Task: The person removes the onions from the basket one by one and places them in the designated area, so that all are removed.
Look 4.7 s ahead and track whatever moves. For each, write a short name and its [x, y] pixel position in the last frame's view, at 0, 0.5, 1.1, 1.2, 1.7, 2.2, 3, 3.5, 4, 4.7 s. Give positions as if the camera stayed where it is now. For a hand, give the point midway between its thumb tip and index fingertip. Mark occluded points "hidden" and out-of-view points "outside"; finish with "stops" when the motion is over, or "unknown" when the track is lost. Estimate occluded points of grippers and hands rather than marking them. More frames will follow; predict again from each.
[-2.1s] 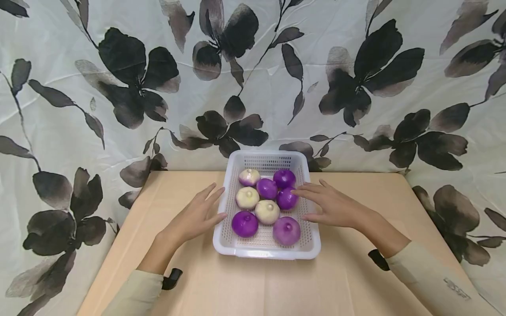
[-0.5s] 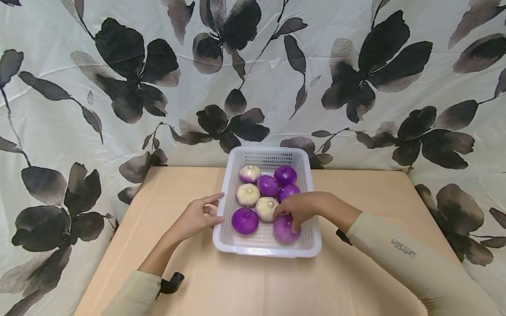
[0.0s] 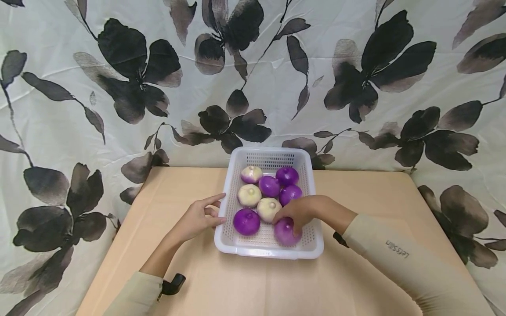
light purple onion: [288, 231] [287, 233] [286, 229] [286, 227] [292, 212] [305, 190] [336, 167] [334, 177] [329, 181] [330, 181]
right hand: [285, 234] [282, 237] [281, 233] [281, 232] [288, 215] [301, 190] [334, 164] [334, 172] [331, 176] [331, 177]

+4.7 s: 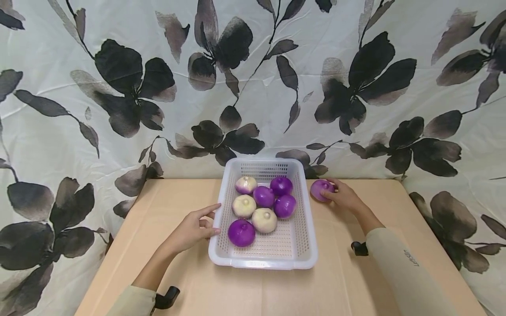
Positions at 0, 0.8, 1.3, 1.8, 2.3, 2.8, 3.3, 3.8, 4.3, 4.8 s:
right hand: [323, 186] [323, 186] [326, 184] [329, 173] [307, 176] [274, 189] [248, 209] [237, 223] [237, 226] [235, 231]

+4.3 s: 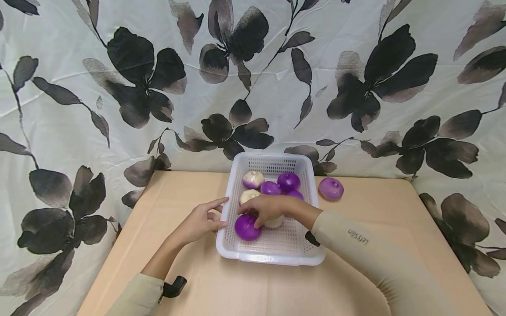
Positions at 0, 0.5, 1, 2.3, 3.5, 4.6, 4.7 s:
large dark purple onion: [248, 227] [247, 229] [247, 232] [255, 218] [319, 182] [370, 179] [370, 180]
right hand: [245, 222] [243, 227] [242, 234] [249, 221] [314, 180] [373, 172] [374, 173]

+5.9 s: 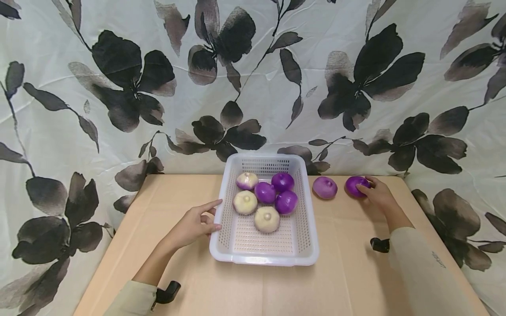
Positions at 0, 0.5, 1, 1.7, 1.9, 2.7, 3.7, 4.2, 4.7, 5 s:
cream white onion: [267, 219] [267, 219] [267, 219] [267, 219] [267, 219] [267, 219] [263, 224] [262, 226] stops
right hand: [363, 180] [365, 179] [362, 174] [316, 181] [299, 185] [260, 209] [262, 221] [258, 224] [256, 228] [254, 231]

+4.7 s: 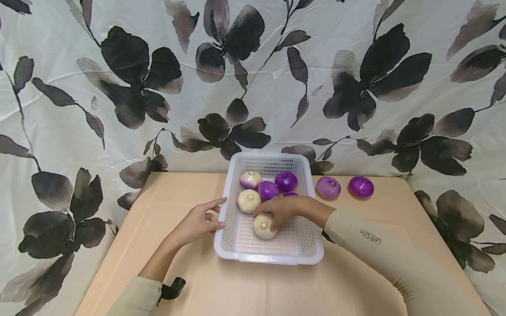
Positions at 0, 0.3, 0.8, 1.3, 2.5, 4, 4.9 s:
cream white onion: [265, 226] [265, 227] [265, 225] [271, 210] [346, 173] [398, 194] [396, 192]
right hand: [261, 226] [259, 229] [260, 226] [266, 211] [347, 170] [411, 191] [411, 191]

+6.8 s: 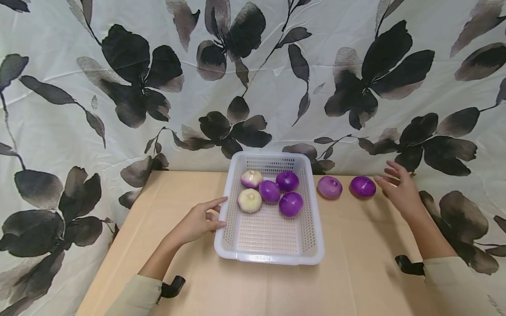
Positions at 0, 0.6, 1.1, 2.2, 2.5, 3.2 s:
right hand: [382, 167] [338, 167] [300, 174] [284, 201] [285, 203] [284, 210]

